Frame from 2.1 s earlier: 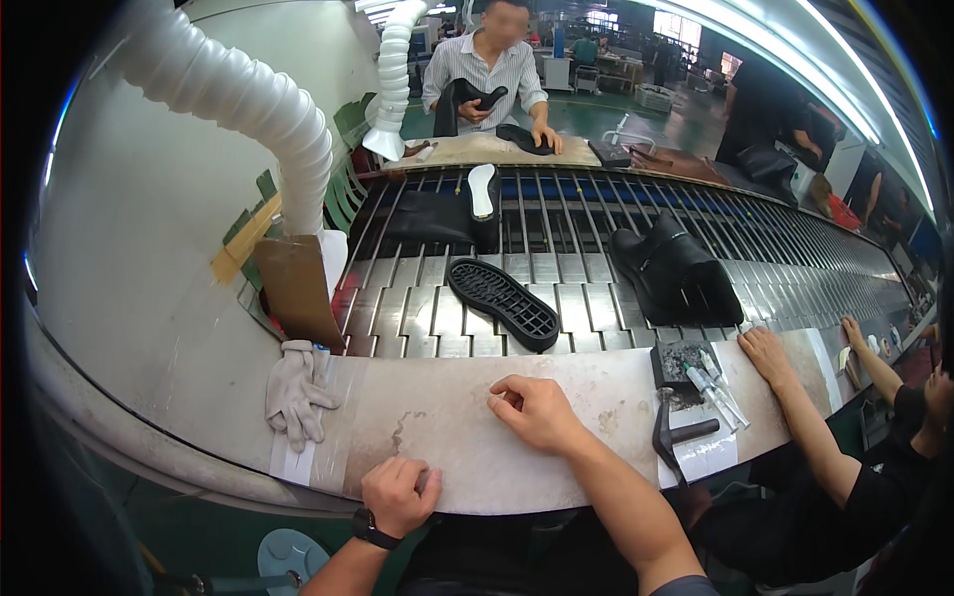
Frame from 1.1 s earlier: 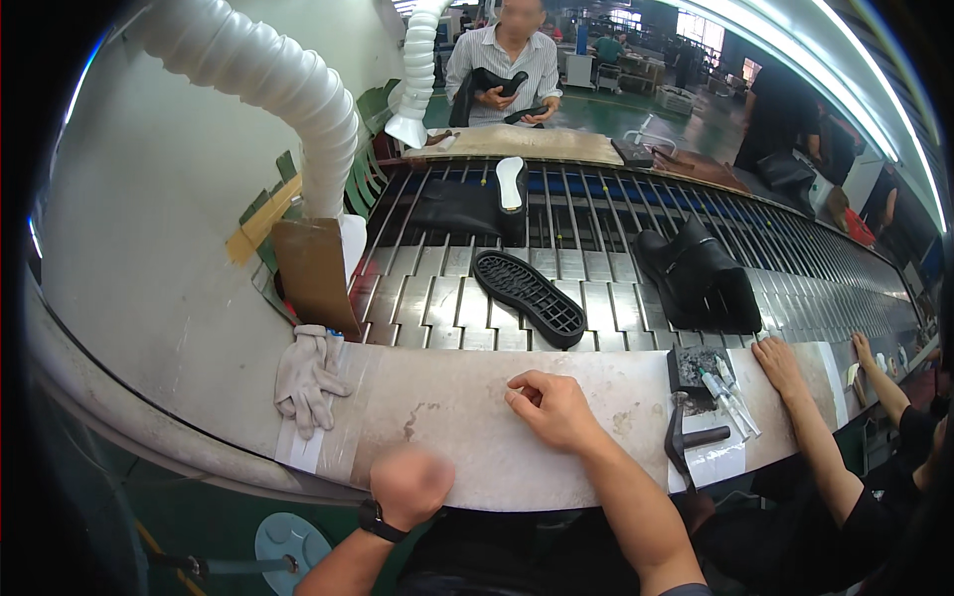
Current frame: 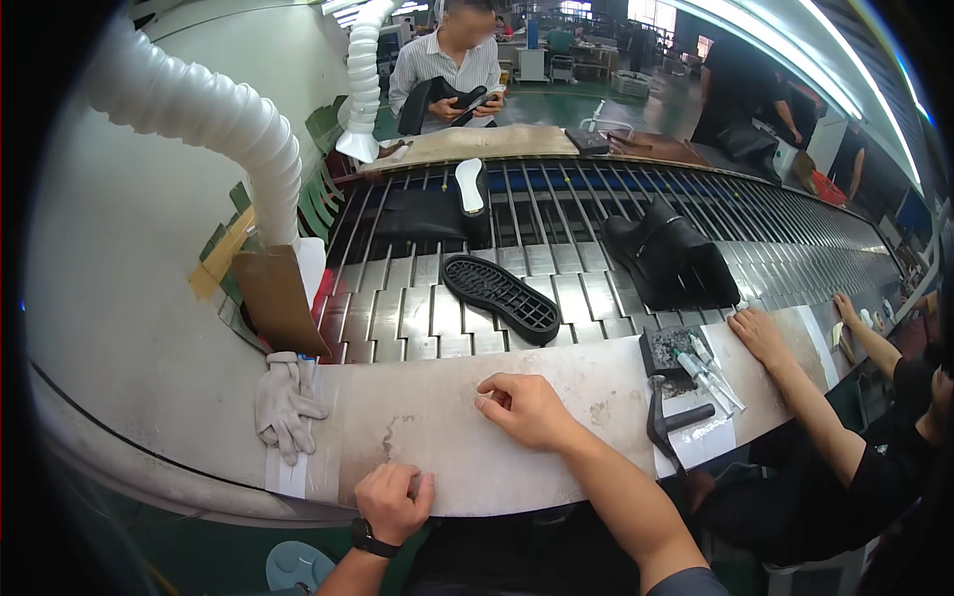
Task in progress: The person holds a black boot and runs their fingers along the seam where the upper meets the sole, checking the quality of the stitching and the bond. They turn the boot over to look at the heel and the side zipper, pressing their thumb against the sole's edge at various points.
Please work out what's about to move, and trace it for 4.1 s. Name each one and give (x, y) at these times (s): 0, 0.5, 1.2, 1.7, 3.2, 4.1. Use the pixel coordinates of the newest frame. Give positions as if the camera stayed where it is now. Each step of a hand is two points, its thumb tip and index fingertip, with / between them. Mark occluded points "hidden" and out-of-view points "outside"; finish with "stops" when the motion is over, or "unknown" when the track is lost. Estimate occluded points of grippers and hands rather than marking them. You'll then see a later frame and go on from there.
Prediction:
right hand: (480, 395)/(483, 386) (478, 396)/(483, 387) (475, 396)/(479, 388) (475, 399)/(479, 389) (501, 474)/(494, 444) (491, 477)/(485, 453)

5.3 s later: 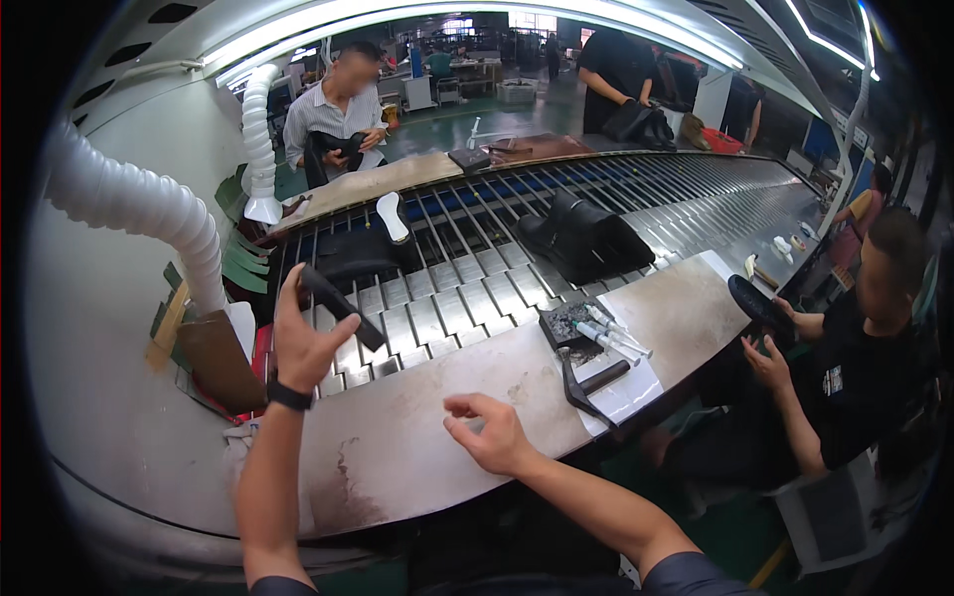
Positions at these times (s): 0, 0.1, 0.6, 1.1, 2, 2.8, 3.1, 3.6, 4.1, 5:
black rubber sole: (341, 307) (374, 345) (408, 475) (430, 480) (430, 473) (391, 433) (427, 431) stops
black leather boot upper: hidden hidden hidden hidden hidden hidden hidden (277, 271) (282, 265) (482, 445)
left hand: (354, 318)/(305, 261) (393, 371)/(318, 311) (412, 513)/(349, 432) (409, 561)/(412, 509) (418, 526)/(415, 485) (371, 323)/(399, 346) (361, 350)/(357, 355) (293, 288)/(284, 297) (288, 277)/(266, 265) (439, 556)/(404, 456)
right hand: (445, 426)/(443, 406) (434, 425)/(445, 368) (414, 518)/(405, 430) (438, 541)/(438, 485) (503, 493)/(462, 459) (448, 320)/(430, 349) (477, 402)/(480, 393) (467, 431)/(469, 419) (457, 441)/(457, 425) (507, 478)/(513, 465)

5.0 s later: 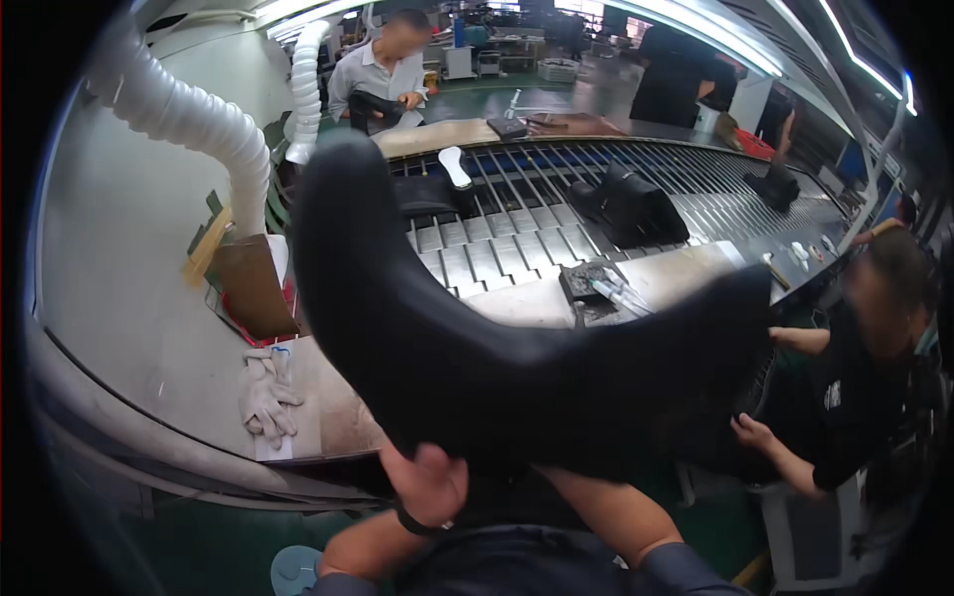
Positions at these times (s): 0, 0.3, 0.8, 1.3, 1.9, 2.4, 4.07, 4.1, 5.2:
black rubber sole: (435, 367) (435, 367) (435, 367) (435, 367) (435, 367) (435, 367) (433, 463) (432, 457) (475, 433)
black leather boot upper: (484, 372) (607, 485) (539, 482) (498, 443) (545, 480) (549, 477) (557, 476) (554, 475) hidden
left hand: (427, 457)/(411, 368) (553, 521)/(515, 428) (542, 478)/(509, 384) (500, 411)/(461, 354) (557, 490)/(546, 430) (560, 496)/(541, 390) (373, 455)/(431, 388) (373, 456)/(429, 385) (461, 496)/(496, 391)
right hand: (503, 423)/(511, 413) (584, 468)/(551, 472) (567, 455)/(523, 457) (592, 542)/(587, 510) (534, 518)/(536, 439) (533, 513)/(531, 452) (570, 477)/(555, 454) (569, 478)/(553, 451) unknown

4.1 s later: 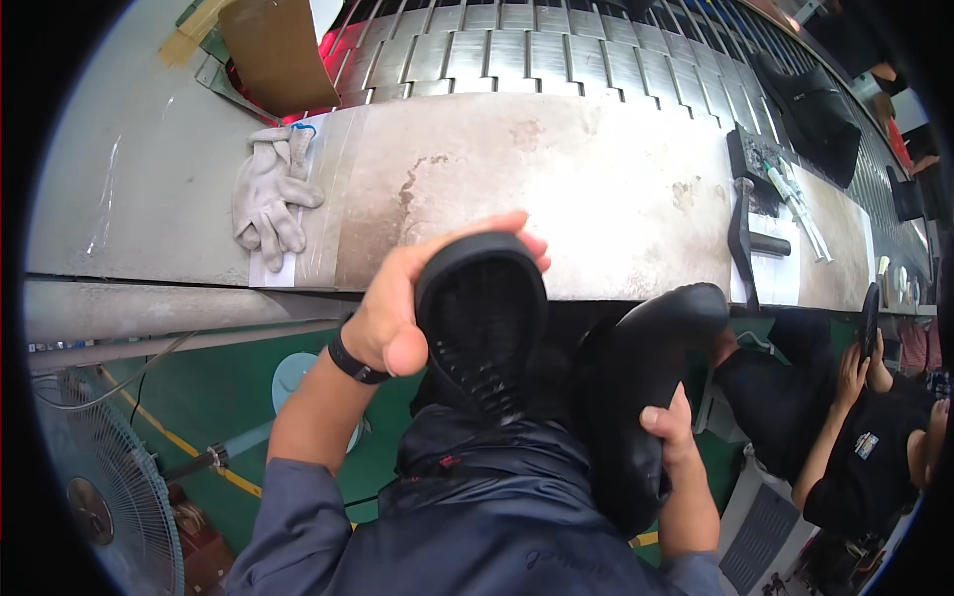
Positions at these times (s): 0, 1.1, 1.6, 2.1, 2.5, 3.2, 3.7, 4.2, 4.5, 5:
black rubber sole: (483, 325) (577, 312) (581, 313) (584, 310) (595, 297) (637, 292) (662, 289) (653, 290) (685, 275) (627, 319)
black leather boot upper: (634, 395) hidden hidden (579, 392) (600, 376) (620, 404) (625, 401) (613, 406) (621, 415) (631, 421)
left hand: (384, 369)/(509, 210) (522, 435)/(641, 272) (523, 429)/(641, 277) (542, 422)/(643, 270) (575, 401)/(662, 260) (623, 372)/(713, 281) (676, 331)/(707, 270) (655, 344)/(687, 243) (652, 340)/(677, 234) (637, 372)/(664, 268)

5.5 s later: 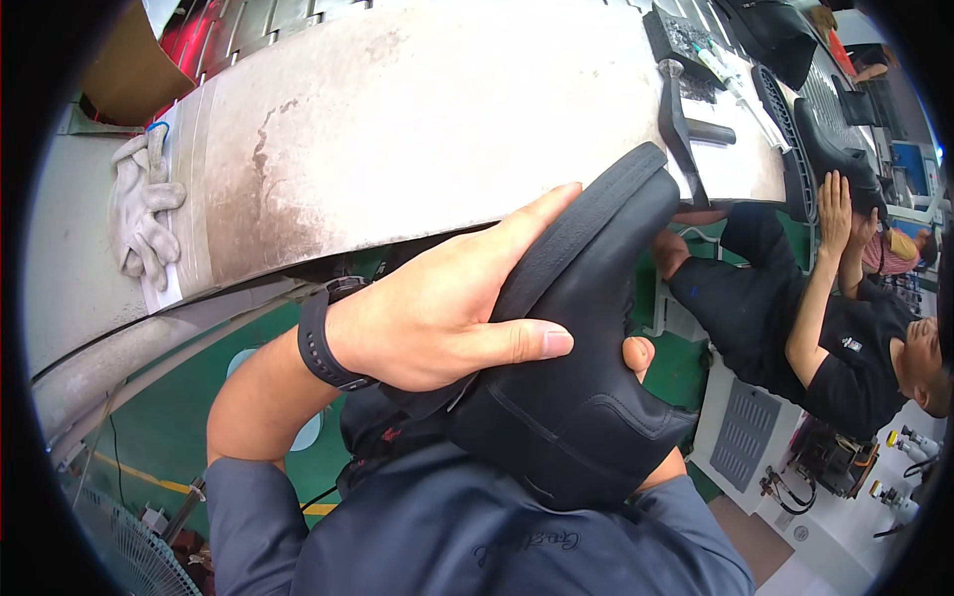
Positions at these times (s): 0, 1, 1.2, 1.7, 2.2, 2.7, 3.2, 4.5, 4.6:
black rubber sole: (540, 268) outside outside (606, 15) (642, 12) (632, 22) (601, 8) (584, 28) (589, 19)
black leather boot upper: (574, 380) (650, 175) (570, 51) (522, 114) (540, 82) (544, 72) (515, 136) (512, 151) (517, 145)
right hand: (656, 338)/(547, 256) (591, 291)/(671, 136) (493, 167)/(660, 89) (634, 98)/(678, 31) outside outside (561, 12)/outside (574, 13)/outside outside

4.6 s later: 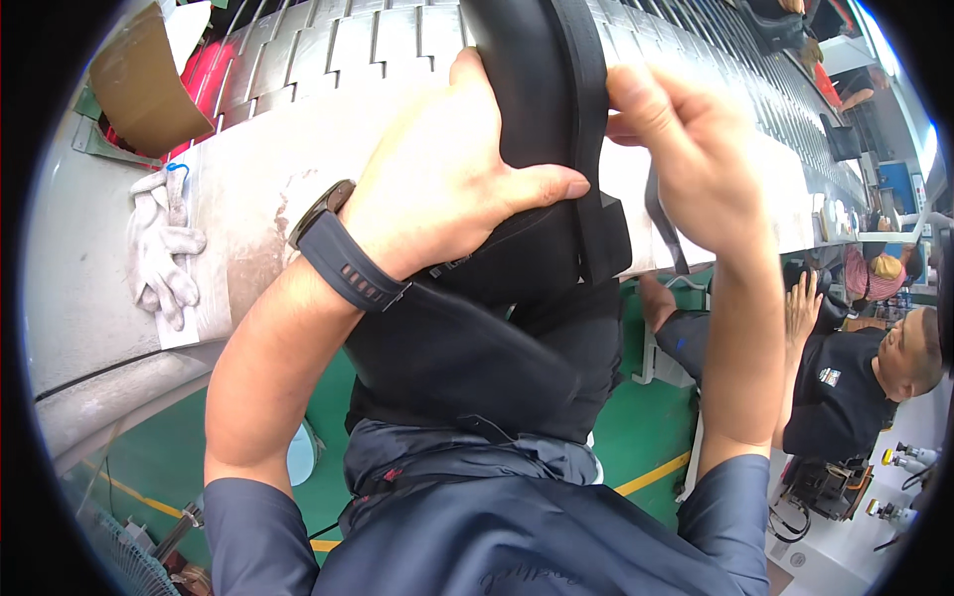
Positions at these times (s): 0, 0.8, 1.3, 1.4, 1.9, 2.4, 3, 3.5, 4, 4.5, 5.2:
black rubber sole: (590, 119) (597, 108) (611, 102) (612, 106) (602, 169) (662, 120) (575, 126) (581, 101) (587, 111) (579, 97) (613, 121)
black leather boot upper: (522, 238) (536, 225) (541, 181) (545, 180) (541, 202) (482, 281) (439, 126) (451, 135) (454, 133) (445, 126) (474, 125)
left hand: (551, 178)/(525, 72) (551, 184)/(493, 70) (560, 190)/(499, 63) (563, 193)/(498, 62) (574, 221)/(478, 69) (305, 258)/(399, 219) (459, 22)/outside (467, 34)/outside (510, 75)/outside (489, 43)/outside (509, 56)/outside
right hand: (611, 67)/(587, 79) (559, 5)/(597, 69) outside/(556, 39) outside/(567, 43) (449, 39)/outside (734, 493)/(922, 201) (610, 123)/(546, 147) (580, 117)/(554, 143) (608, 128)/(569, 167) (598, 117)/(578, 158) outside

